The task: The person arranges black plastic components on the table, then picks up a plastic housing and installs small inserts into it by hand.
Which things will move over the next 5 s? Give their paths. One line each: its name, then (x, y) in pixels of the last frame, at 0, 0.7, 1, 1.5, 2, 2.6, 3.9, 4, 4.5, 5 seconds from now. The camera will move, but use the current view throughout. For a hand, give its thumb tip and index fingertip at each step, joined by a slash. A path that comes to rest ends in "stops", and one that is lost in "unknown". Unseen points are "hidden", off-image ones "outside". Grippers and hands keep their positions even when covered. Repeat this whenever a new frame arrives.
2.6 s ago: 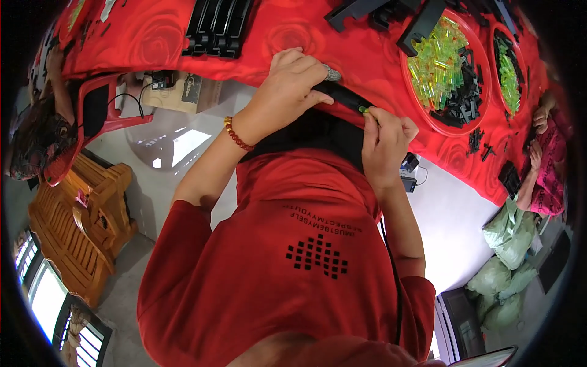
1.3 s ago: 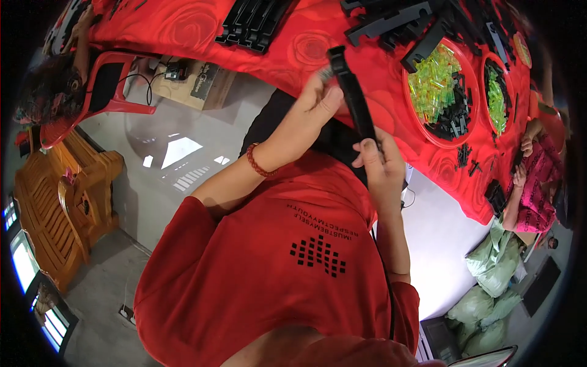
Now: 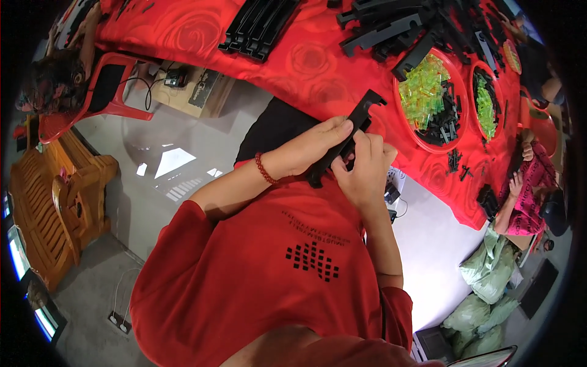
long black plastic housing: (347, 138) (355, 139) (352, 137) (347, 130) (224, 19) (238, 15) (234, 12) stops
long black plastic housing: hidden outside outside outside outside outside outside (330, 8) (348, 100) (371, 121)
left hand: (349, 121)/(360, 129) (354, 133)/(355, 136) (354, 130)/(358, 134) (350, 125)/(352, 134) (235, 15)/(229, 34) (241, 4)/(233, 5) outside (320, 4)/(336, 4) (344, 82)/(355, 95) (337, 101)/(357, 114)
right hand: (340, 157)/(352, 130) (348, 156)/(364, 137) (347, 155)/(362, 136) (343, 147)/(359, 126) (363, 121)/(361, 103) (364, 119)/(361, 107) (360, 118)/(360, 107) (360, 117)/(358, 105) (406, 121)/(412, 108) (409, 130)/(404, 119)

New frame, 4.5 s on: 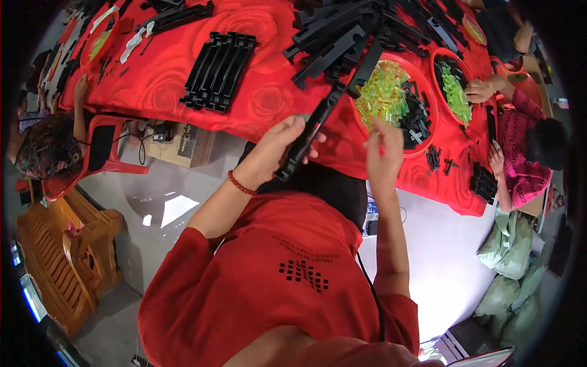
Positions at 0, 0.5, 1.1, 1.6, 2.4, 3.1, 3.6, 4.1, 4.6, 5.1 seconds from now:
long black plastic housing: (310, 131) (336, 145) (313, 151) (315, 157) (316, 158) (322, 162) (327, 161) stops
small yellow-green vial: hidden hidden hidden hidden hidden (333, 150) (329, 156) (323, 162) (327, 159) (330, 156)
left hand: (300, 117)/(316, 125) (299, 135)/(322, 142) (307, 138)/(323, 148) (311, 149)/(321, 154) (308, 149)/(322, 154) (313, 159)/(324, 160) (315, 161)/(324, 157) (315, 160)/(325, 158) (318, 161)/(326, 159) (316, 161)/(327, 152)
right hand: (371, 136)/(374, 122) (373, 145)/(368, 136) (379, 101)/(386, 93) (369, 91)/(376, 85) (366, 88)/(372, 86) (341, 145)/(342, 138) (337, 152)/(341, 146) (331, 155)/(334, 151) (330, 167)/(330, 155) (328, 170)/(349, 143)

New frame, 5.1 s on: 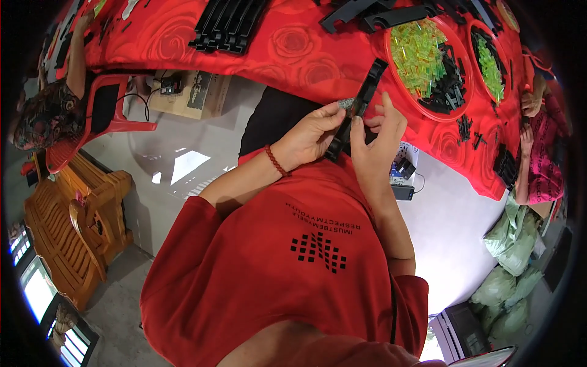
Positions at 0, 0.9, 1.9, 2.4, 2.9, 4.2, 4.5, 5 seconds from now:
long black plastic housing: (358, 108) (361, 111) (354, 109) (359, 113) (357, 117) (341, 116) (339, 117) (337, 118)
left hand: (344, 111)/(356, 103) (348, 112)/(359, 103) (345, 107)/(361, 101) (347, 110)/(363, 104) (347, 105)/(360, 110) (307, 59)/(338, 67) (312, 59)/(332, 76) (322, 61)/(334, 95)
right hand: (357, 122)/(384, 94) (354, 116)/(365, 100) (366, 122)/(373, 95) (370, 121)/(376, 99) (381, 127)/(403, 102) (349, 162)/(353, 126) (341, 165)/(346, 127) (340, 168)/(342, 131)

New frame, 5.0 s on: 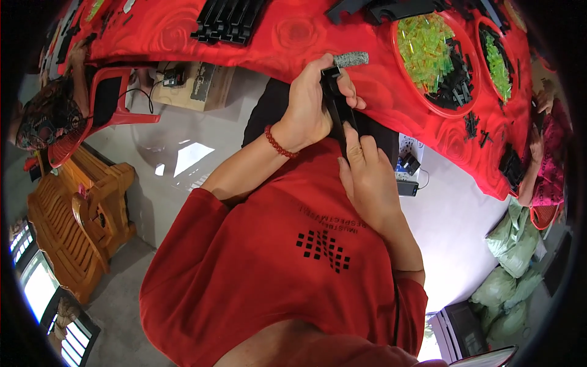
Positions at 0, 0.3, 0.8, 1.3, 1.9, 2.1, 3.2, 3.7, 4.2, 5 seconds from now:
long black plastic housing: (341, 112) (357, 112) (375, 103) (350, 62) (360, 63) (360, 63) (360, 63) (360, 63) (358, 62) (368, 96)
left hand: (326, 53)/(339, 88) (321, 56)/(352, 71) (315, 51)/(340, 47) (321, 80)/(323, 56) (337, 112)/(350, 93) (334, 116)/(344, 102) (342, 120)/(350, 112) (351, 116)/(361, 84) (333, 88)/(347, 81) (319, 81)/(324, 66)
right hand: (344, 163)/(346, 125) (377, 153)/(369, 123) (401, 136)/(392, 114) (383, 91)/(371, 68) (347, 109)/(357, 100) (347, 114)/(353, 107) (355, 121)/(363, 117) (377, 96)/(377, 89) (376, 89)/(383, 70) (376, 105)/(366, 85)

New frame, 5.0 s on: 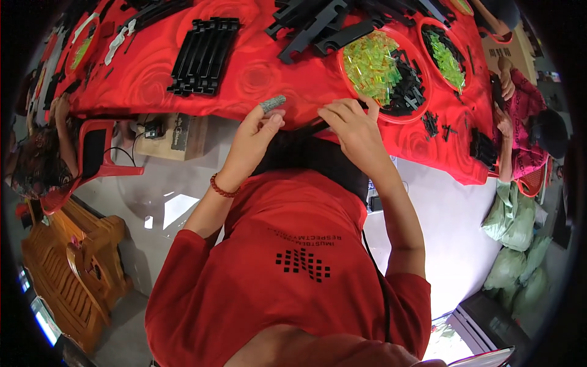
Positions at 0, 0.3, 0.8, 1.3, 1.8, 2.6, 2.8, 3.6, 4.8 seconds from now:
long black plastic housing: (326, 122) (305, 104) (298, 106) (312, 119) (312, 121) (312, 120) (312, 120) (311, 113) (308, 119)
small black plastic clip: hidden hidden hidden hidden (378, 107) (339, 110) (344, 110) (334, 135) (320, 140)
left hand: (281, 118)/(284, 103) (263, 120)/(265, 105) (281, 131)/(274, 111) (309, 153)/(300, 130) (309, 147)/(307, 135) (311, 141)/(312, 134) (311, 140)/(312, 134) (308, 141)/(307, 123) (311, 142)/(309, 133)
right hand: (335, 128)/(322, 113) (317, 107)/(305, 93) (376, 88)/(375, 76) (407, 102)/(412, 100) (381, 101)/(378, 91) (344, 104)/(338, 97) (349, 102)/(336, 95) (335, 133)/(330, 118) (329, 137)/(325, 126)

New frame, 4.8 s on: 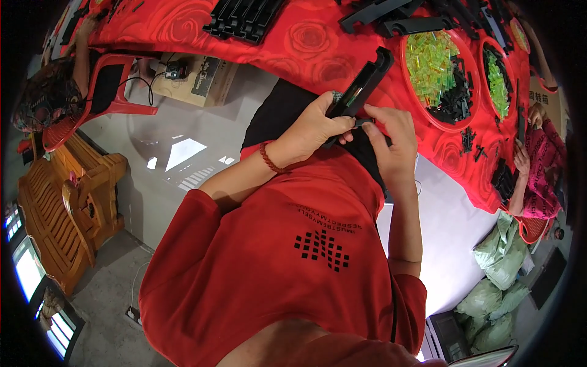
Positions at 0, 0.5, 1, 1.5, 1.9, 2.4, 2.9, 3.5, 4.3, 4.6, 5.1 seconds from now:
long black plastic housing: (358, 95) (351, 89) (360, 106) (359, 109) (359, 108) (360, 109) (359, 110) (361, 105) (366, 109) (366, 115) (374, 127)
small yellow-green vial: (353, 96) (348, 89) (351, 97) (355, 104) (357, 109) hidden hidden hidden hidden hidden hidden
small black plastic clip: (365, 121) (369, 122) (375, 109) (364, 106) (365, 103) (358, 109) (356, 112) (360, 108) (368, 108) hidden hidden
left hand: (353, 120)/(352, 110) (339, 104)/(345, 98) (346, 117)/(351, 115) (343, 123)/(353, 114) (347, 124)/(355, 118) (348, 126)/(354, 120) (349, 128)/(355, 119) (358, 113)/(354, 116) (355, 121)/(358, 121) (357, 121)/(358, 125) (360, 135)/(357, 136)
right hand: (375, 121)/(374, 108) (379, 124)/(375, 117) (385, 110)/(381, 104) (377, 99)/(375, 95) (376, 95)/(376, 93) (364, 101)/(367, 100) (362, 98)/(367, 100) (364, 98)/(369, 99) (375, 108)/(380, 95) (369, 118)/(377, 103) (366, 137)/(390, 123)

